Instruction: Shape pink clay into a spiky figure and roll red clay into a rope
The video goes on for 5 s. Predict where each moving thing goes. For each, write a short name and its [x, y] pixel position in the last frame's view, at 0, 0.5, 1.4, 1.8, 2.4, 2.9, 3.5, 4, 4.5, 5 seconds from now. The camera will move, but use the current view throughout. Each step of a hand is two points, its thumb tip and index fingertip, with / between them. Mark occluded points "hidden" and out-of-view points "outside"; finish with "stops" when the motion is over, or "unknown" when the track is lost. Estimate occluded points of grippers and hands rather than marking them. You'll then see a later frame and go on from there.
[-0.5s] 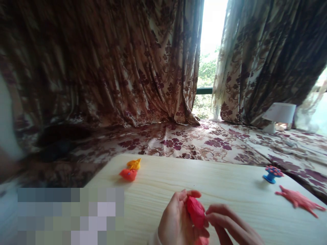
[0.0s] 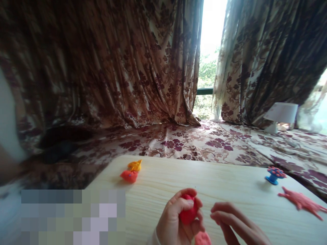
red clay lump: [188, 210] [185, 222] [218, 217] [221, 223] [220, 225] [219, 226] [212, 209] [218, 221] [217, 224] [214, 215]
left hand: [196, 201]/[194, 192] [179, 185]/[190, 214] [218, 218]/[213, 205] [214, 209]/[224, 218] unknown

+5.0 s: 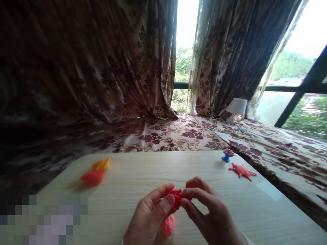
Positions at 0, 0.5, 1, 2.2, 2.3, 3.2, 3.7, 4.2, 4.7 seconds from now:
left hand: [173, 192]/[176, 186] [177, 198]/[172, 182] [177, 199]/[180, 195] [175, 192]/[180, 203] [176, 193]/[181, 206] [179, 197]/[183, 190] [180, 201]/[177, 192] [183, 201]/[175, 202] [172, 196]/[172, 197]
right hand: [184, 199]/[180, 203] [178, 199]/[177, 203] [183, 197]/[180, 218] [178, 211]/[171, 207] [180, 210]/[173, 212] [181, 207]/[174, 196] [178, 203]/[176, 205] [182, 196]/[183, 204] [177, 218]/[173, 189]

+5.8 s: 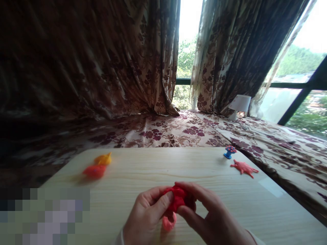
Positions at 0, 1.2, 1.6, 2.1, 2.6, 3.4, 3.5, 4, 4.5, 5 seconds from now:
red clay lump: [177, 199] [175, 204] [179, 198] [179, 195] [175, 200] [179, 208] [178, 207] [178, 193] [175, 197] [175, 205]
left hand: [175, 192]/[183, 192] [175, 191]/[179, 190] [181, 193]/[188, 196] [179, 191]/[188, 194] [178, 192]/[182, 202] [178, 195]/[187, 204] [175, 191]/[185, 203] [178, 192]/[183, 187] [178, 193]/[186, 191] [171, 186]/[182, 212]
right hand: [181, 208]/[176, 189] [178, 213]/[171, 191] [183, 207]/[175, 194] [187, 197]/[176, 192] [183, 210]/[177, 182] [186, 211]/[180, 190] [184, 208]/[179, 195] [186, 197]/[179, 193] [182, 208]/[178, 185] [185, 203]/[177, 202]

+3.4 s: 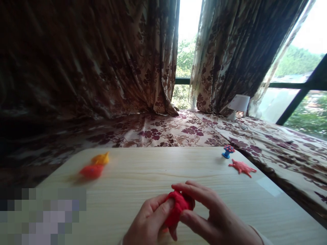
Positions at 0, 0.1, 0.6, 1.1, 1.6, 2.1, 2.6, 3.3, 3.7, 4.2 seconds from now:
red clay lump: [176, 208] [175, 207] [175, 192] [172, 197] [172, 204] [173, 203] [174, 204] [180, 201] [178, 197] [177, 196]
left hand: [176, 195]/[185, 204] [172, 191]/[183, 203] [175, 192]/[181, 186] [176, 193]/[183, 191] [168, 185]/[179, 211] [171, 187]/[173, 188] [174, 190]/[174, 197] [183, 212]/[182, 190] [177, 196]/[174, 192] [179, 203]/[178, 187]
right hand: [183, 211]/[177, 189] [181, 208]/[176, 195] [184, 197]/[176, 193] [179, 207]/[175, 184] [182, 203]/[174, 201] [176, 211]/[171, 180] [176, 210]/[174, 211] [185, 194]/[179, 204] [177, 208]/[175, 197] [183, 192]/[176, 191]

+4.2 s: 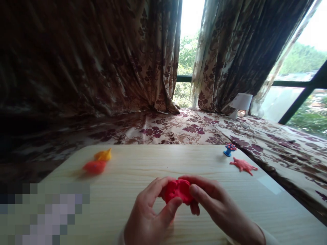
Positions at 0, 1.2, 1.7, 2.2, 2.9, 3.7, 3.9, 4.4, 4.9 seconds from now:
red clay lump: [179, 192] [181, 186] [161, 182] [142, 178] [161, 163] [139, 183] [89, 216] outside [130, 192]
left hand: [181, 198]/[180, 183] [173, 180]/[176, 174] unknown

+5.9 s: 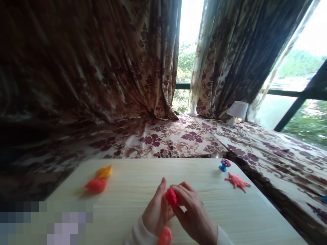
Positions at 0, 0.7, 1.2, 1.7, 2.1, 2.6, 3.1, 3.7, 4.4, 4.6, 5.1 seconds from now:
red clay lump: [172, 197] [171, 191] [177, 190] [173, 193] [175, 194] [175, 194] [172, 200] [165, 193] hidden hidden hidden
left hand: [166, 176]/[178, 191] [174, 186]/[175, 185] [172, 184]/[179, 189] [175, 187]/[178, 189] [171, 183]/[180, 192] [171, 184]/[176, 184] [173, 185]/[175, 207] [172, 188]/[170, 200] [153, 242]/[158, 215] [148, 239]/[151, 211] [149, 240]/[150, 211]
right hand: [171, 199]/[167, 201] [177, 199]/[175, 183] [181, 195]/[178, 195] [176, 200]/[172, 185] [180, 196]/[176, 190] [178, 195]/[175, 191] [178, 198]/[176, 190] [181, 199]/[174, 184] [180, 202]/[172, 196] [190, 222]/[178, 206] [189, 214]/[181, 196]

